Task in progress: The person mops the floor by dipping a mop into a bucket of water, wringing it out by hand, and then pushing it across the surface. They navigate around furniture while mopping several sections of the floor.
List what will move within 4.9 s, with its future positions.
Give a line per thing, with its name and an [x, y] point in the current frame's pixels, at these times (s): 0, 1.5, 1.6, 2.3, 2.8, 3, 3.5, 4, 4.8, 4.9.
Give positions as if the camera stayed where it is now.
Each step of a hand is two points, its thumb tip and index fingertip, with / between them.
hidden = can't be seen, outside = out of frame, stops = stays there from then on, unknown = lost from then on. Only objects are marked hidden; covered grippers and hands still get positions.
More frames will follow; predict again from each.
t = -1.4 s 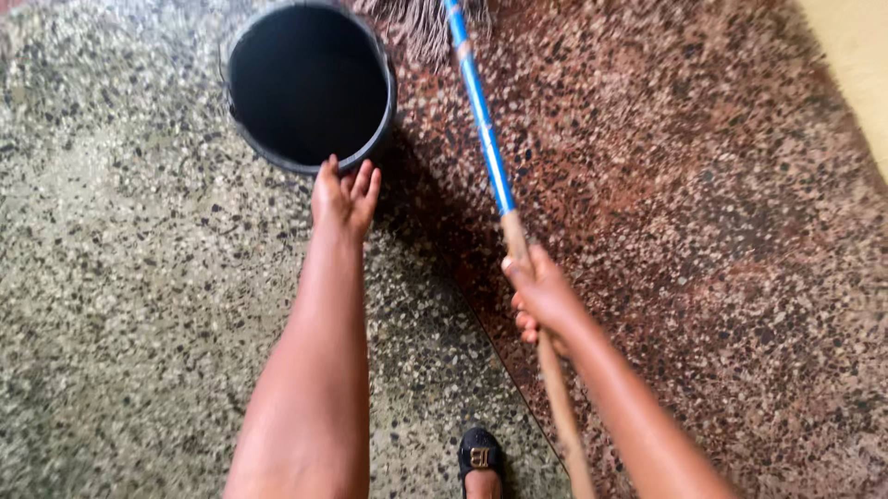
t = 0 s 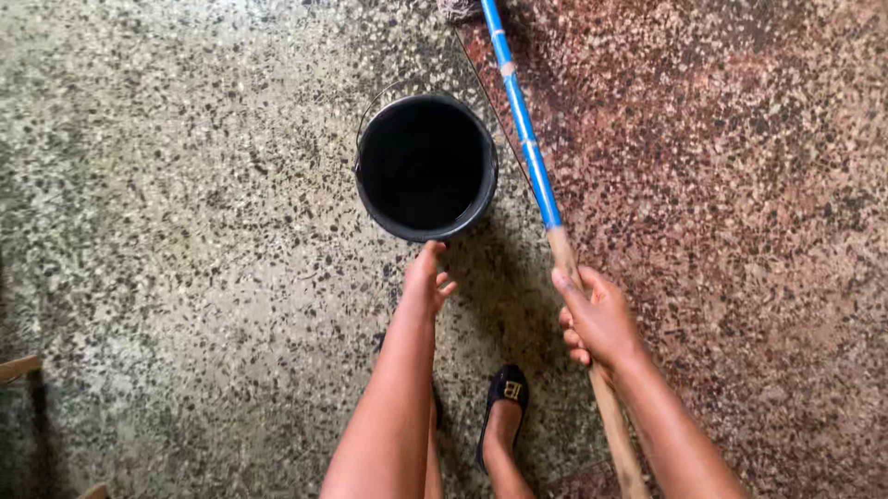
string mop with blue and wooden handle: [547, 208] [615, 241] [624, 255] [599, 298] [653, 243] [645, 265] [545, 314] [510, 290] [479, 311] [475, 315]
left hand: [440, 250]/[431, 256] [563, 264]/[582, 260] [525, 231]/[533, 231] [532, 183]/[517, 167] [570, 68]/[560, 36] [558, 99]/[545, 74] [519, 237]/[496, 221] [493, 228]/[487, 214] [461, 203]/[480, 226] [466, 231]/[472, 244]
right hand: [554, 276]/[555, 286] [562, 180]/[567, 184] [575, 199]/[578, 209] [633, 427]/[638, 401] [689, 384]/[693, 349] [683, 416]/[680, 375] [563, 389]/[580, 362] [466, 210]/[475, 189] [477, 325]/[487, 293] [484, 323]/[481, 292]

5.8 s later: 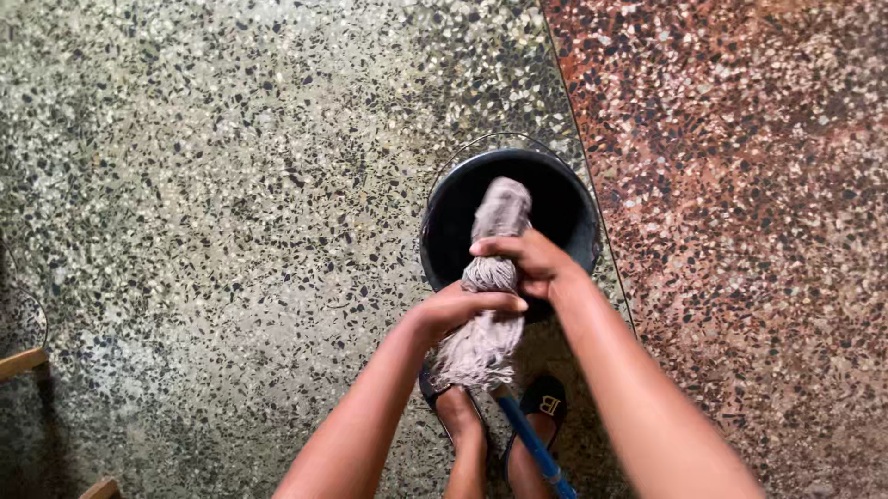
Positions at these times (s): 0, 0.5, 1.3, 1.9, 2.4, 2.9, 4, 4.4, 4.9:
string mop with blue and wooden handle: [488, 340] [527, 331] [523, 348] [517, 354] [522, 346] [517, 347] [466, 362] [359, 302] [394, 358]
left hand: [508, 299]/[515, 301] [522, 257]/[476, 252] [506, 265]/[555, 256] [538, 273]/[511, 248] [527, 253]/[490, 233] [527, 256]/[480, 225] [379, 270]/[415, 258] [377, 322]/[377, 314] [385, 367]/[369, 360]
right hand: [485, 241]/[480, 225] [492, 220]/[513, 219] [514, 207]/[485, 208] [472, 223]/[494, 237] [485, 176]/[499, 210] [489, 174]/[500, 210] [517, 365]/[498, 372] [385, 340]/[397, 299] [515, 444]/[517, 417]

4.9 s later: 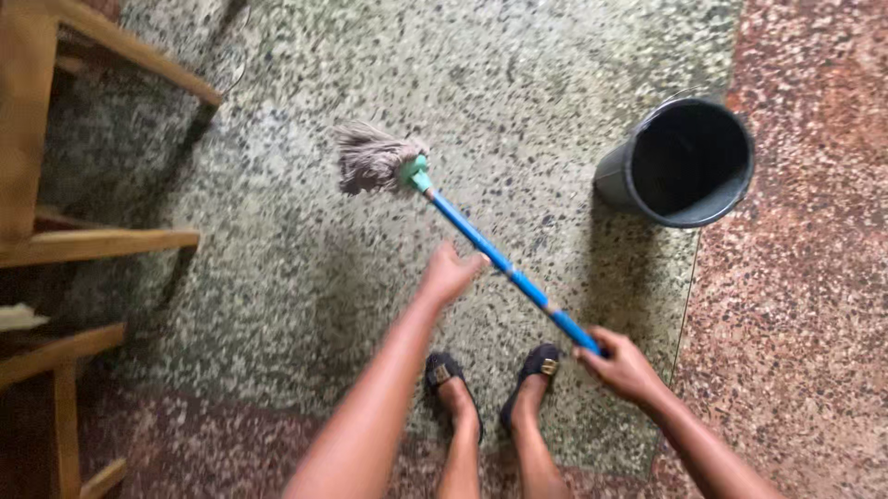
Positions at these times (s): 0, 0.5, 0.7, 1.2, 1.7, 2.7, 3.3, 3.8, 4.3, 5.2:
string mop with blue and wooden handle: [493, 256] [513, 292] [487, 257] [467, 271] [404, 267] [223, 238] [189, 240] [257, 229] [204, 247] [336, 265]
left hand: [483, 258]/[456, 255] [543, 295]/[535, 295] [532, 282]/[521, 282] [542, 305]/[498, 295] [523, 349]/[505, 327] [291, 239]/[252, 239] [235, 236]/[215, 248] [362, 237]/[353, 246] [268, 258]/[233, 250] [402, 326]/[354, 288]
right hand: [571, 354]/[572, 340] [582, 377]/[593, 389] [535, 333]/[547, 318] [541, 365]/[540, 350] [483, 371]/[487, 352] [249, 308]/[257, 280] [210, 282]/[205, 259] [336, 292]/[346, 271] [232, 316]/[251, 292] [356, 393]/[376, 372]

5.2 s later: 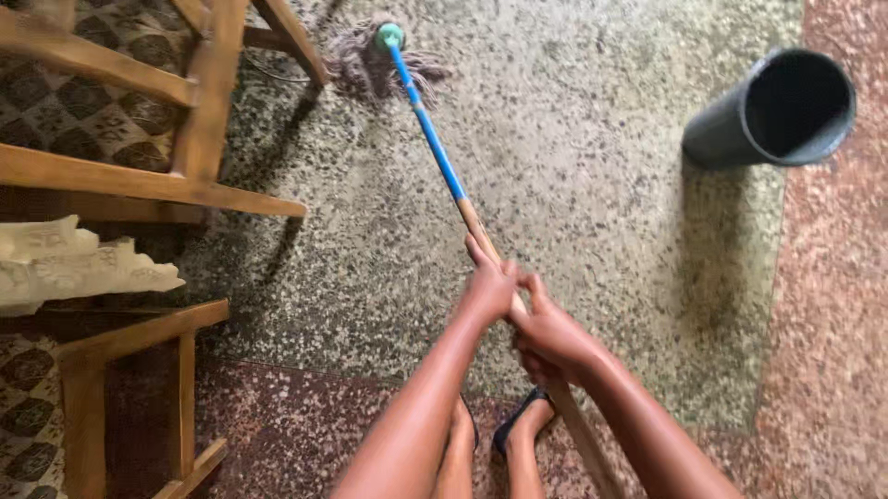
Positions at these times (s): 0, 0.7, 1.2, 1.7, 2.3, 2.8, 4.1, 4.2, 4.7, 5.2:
string mop with blue and wooden handle: [461, 201] [500, 206] [551, 312] [547, 225] [628, 302] [638, 283] [731, 342] [730, 306] [697, 296] [791, 407]
left hand: [516, 266]/[461, 235] [536, 272]/[484, 230] [611, 409]/[550, 360] [578, 285]/[526, 241] [655, 411]/[645, 407] [653, 360]/[604, 310] [747, 432]/[691, 378] [728, 386]/[682, 335] [697, 363]/[671, 336] outside/[749, 455]
right hand: [508, 307]/[514, 295] [520, 302]/[534, 293] [614, 461]/[616, 442] [576, 325]/[582, 306] [667, 445]/[667, 426] [690, 415]/[678, 392] [779, 486]/[773, 465] [769, 437]/[763, 415] [737, 421]/[735, 394] outside

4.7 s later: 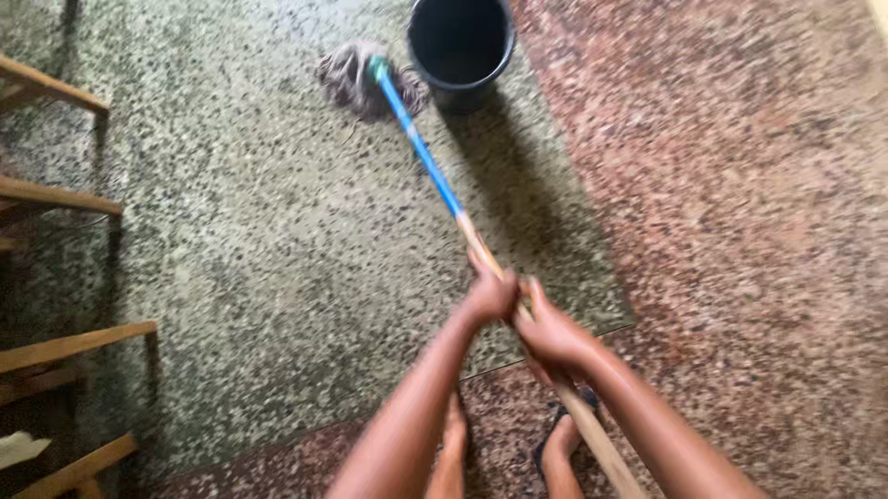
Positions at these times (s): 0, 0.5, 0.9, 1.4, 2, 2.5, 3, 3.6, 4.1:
string mop with blue and wooden handle: [459, 215] [608, 268] [573, 216] [600, 195] [645, 234] [625, 126] [656, 214] [673, 110] [771, 218]
left hand: [518, 271]/[490, 258] [672, 357]/[621, 332] [620, 291]/[567, 271] [654, 258]/[621, 255] [734, 342]/[724, 357] [656, 193]/[611, 183] [747, 289]/[678, 272] [692, 168]/[636, 158] outside/[885, 326]
right hand: [511, 310]/[520, 285] [685, 400]/[685, 376] [644, 333]/[651, 305] [678, 288]/[684, 271] [749, 341]/[742, 306] [684, 218]/[682, 191] [763, 338]/[758, 307] [750, 202]/[734, 169] outside

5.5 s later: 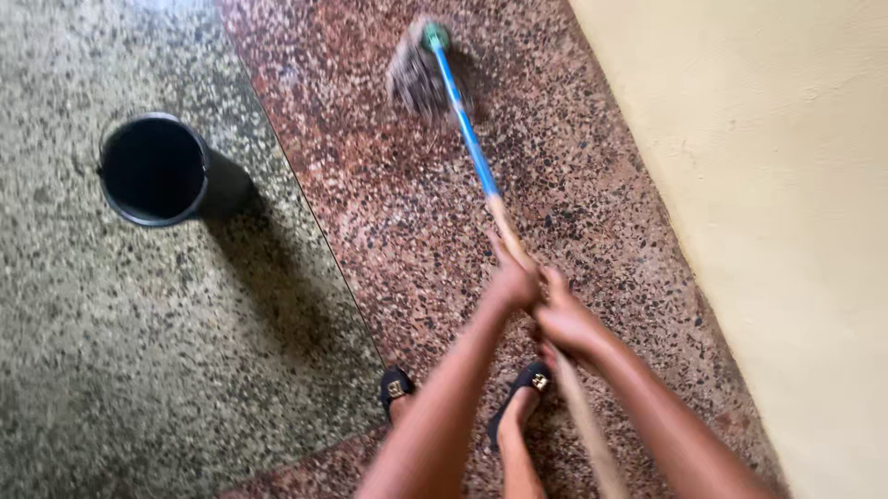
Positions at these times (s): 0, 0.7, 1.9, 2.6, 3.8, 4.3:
string mop with blue and wooden handle: [494, 198] [579, 276] [600, 228] [575, 220] [611, 255] [660, 175]
left hand: [536, 259]/[494, 236] [674, 365]/[633, 363] [685, 339]/[659, 322] [658, 304]/[612, 286] [689, 328]/[647, 315] [736, 268]/[712, 254]
right hand: [530, 309]/[532, 272] [685, 425]/[682, 387] [673, 353]/[689, 326] [677, 337]/[676, 310] [688, 377]/[697, 339] [758, 290]/[751, 258]

